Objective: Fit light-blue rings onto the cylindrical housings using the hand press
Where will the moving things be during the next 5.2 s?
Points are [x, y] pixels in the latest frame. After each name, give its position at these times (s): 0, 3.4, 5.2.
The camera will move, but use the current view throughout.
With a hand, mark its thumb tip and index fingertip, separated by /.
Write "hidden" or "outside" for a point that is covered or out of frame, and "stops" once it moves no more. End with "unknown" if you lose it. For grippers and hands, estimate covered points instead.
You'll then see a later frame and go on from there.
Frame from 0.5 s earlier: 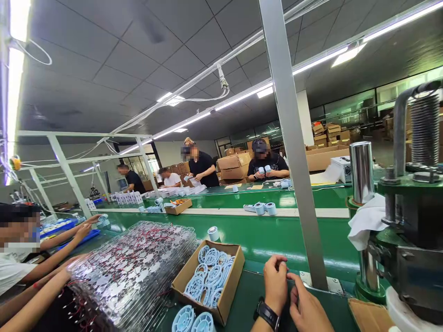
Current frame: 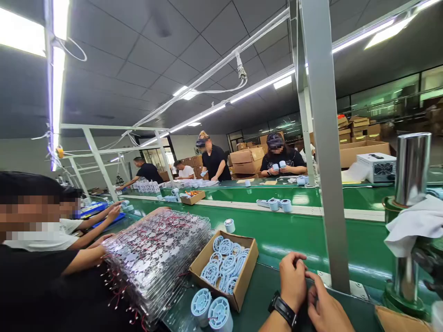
light-blue cylindrical housing: [230, 225] [300, 295] outside
left hand: [300, 266]/[308, 263] [239, 241]/[235, 236] unknown
right hand: [311, 307]/[303, 279] [302, 309]/[289, 265] outside

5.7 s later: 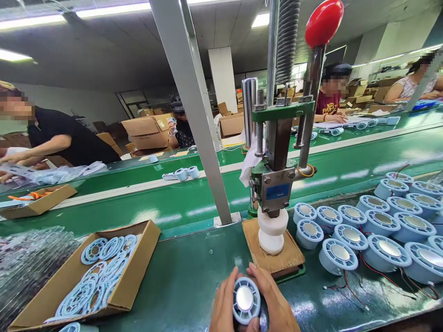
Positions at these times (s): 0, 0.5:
light-blue cylindrical housing: [246, 302] [241, 274]
light-blue spoked ring: [246, 299] [241, 270]

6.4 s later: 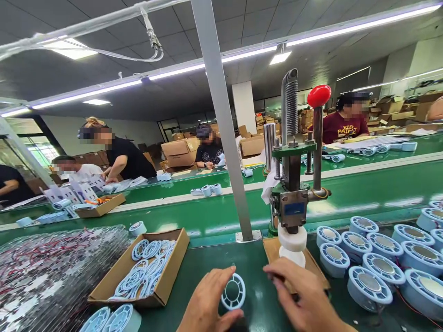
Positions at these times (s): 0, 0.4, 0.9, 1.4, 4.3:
light-blue cylindrical housing: [138, 229] [138, 229] [162, 224] [184, 219] [257, 296]
light-blue spoked ring: [233, 291] [219, 290] hidden hidden [259, 307]
left hand: [239, 316]/[237, 271] [216, 289]/[221, 278] unknown
right hand: [279, 282]/[264, 277] [214, 247]/[211, 246] unknown

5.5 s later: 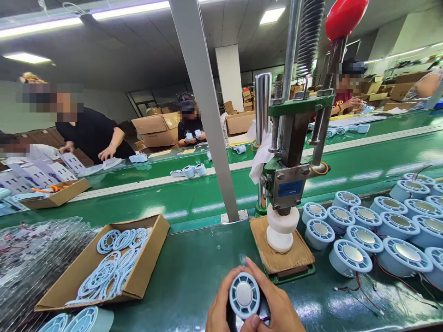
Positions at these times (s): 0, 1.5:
light-blue cylindrical housing: [244, 297] [245, 256]
light-blue spoked ring: [244, 294] [245, 251]
left hand: [252, 313]/[238, 272] [251, 262]/[243, 239]

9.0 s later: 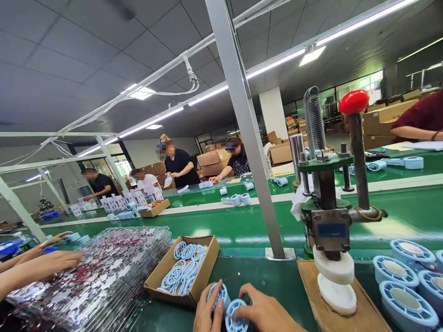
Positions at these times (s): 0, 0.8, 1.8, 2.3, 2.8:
light-blue cylindrical housing: [219, 297] [225, 302] [223, 314] outside hidden
light-blue cylindrical housing: [237, 316] [264, 276] [241, 312] [214, 331] [165, 316]
left hand: [218, 300]/[222, 285] [221, 311]/[211, 281] [239, 329]/[232, 295] outside/[213, 307] outside/[157, 298]
right hand: outside/[235, 322] [265, 286]/[264, 285] outside/[241, 318] outside/[236, 313] [262, 331]/[240, 312]

